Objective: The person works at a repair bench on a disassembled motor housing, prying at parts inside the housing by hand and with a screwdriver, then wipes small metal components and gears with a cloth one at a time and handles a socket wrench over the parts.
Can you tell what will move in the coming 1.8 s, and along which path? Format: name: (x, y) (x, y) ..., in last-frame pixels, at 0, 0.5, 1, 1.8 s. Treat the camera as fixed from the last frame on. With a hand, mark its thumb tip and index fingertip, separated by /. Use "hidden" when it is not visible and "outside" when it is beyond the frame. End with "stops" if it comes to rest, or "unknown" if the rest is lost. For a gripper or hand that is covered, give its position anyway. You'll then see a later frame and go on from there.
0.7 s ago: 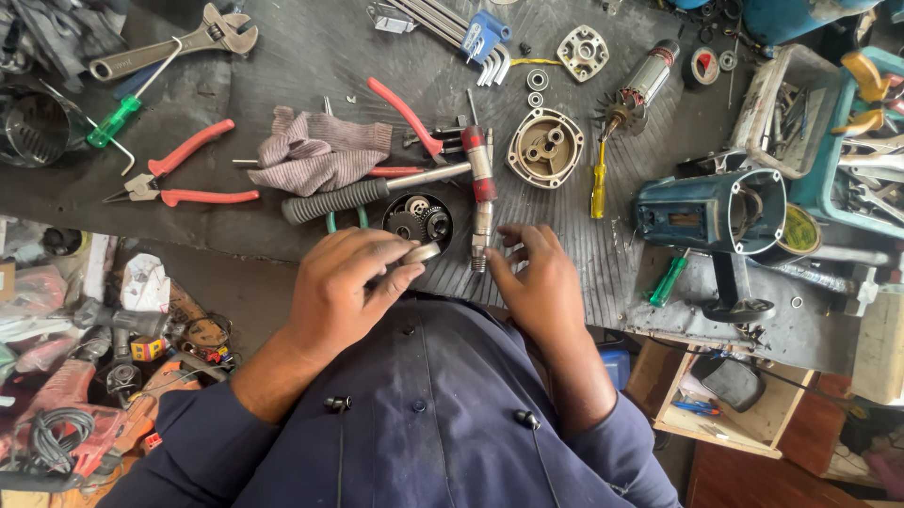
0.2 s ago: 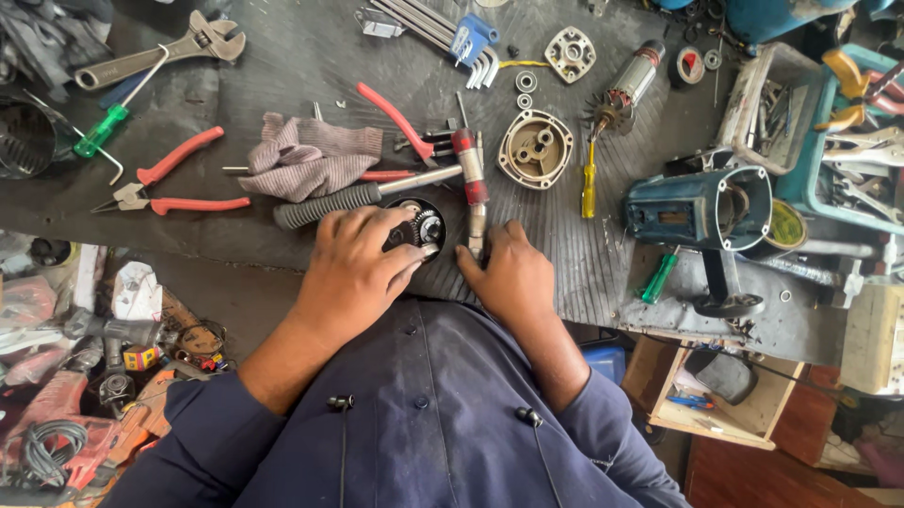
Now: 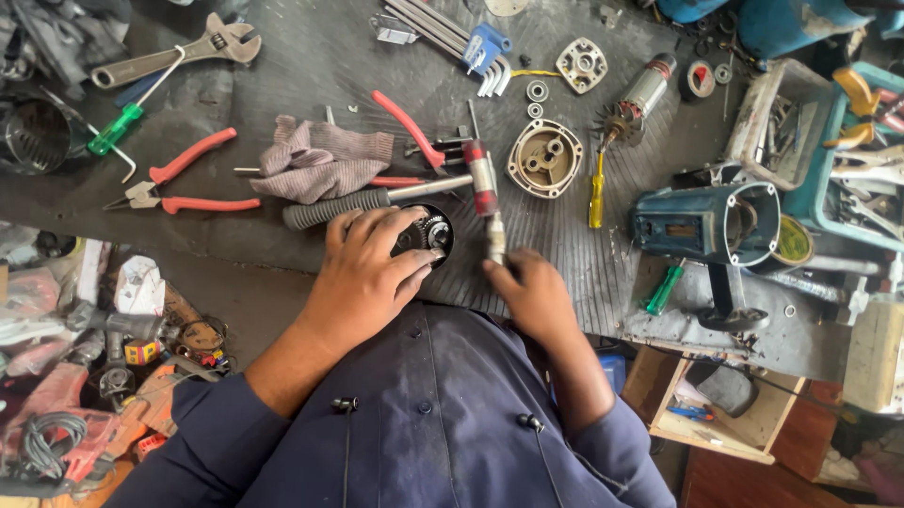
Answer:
steel spindle shaft: (494, 237) (502, 288) (482, 309) (518, 301)
left hand: (423, 272)/(433, 250) (486, 320)/(488, 252) (480, 320)/(487, 277) (388, 277)/(385, 262)
right hand: (488, 267)/(502, 279) (532, 362)/(532, 339) (526, 375)/(517, 352) (542, 349)/(527, 355)

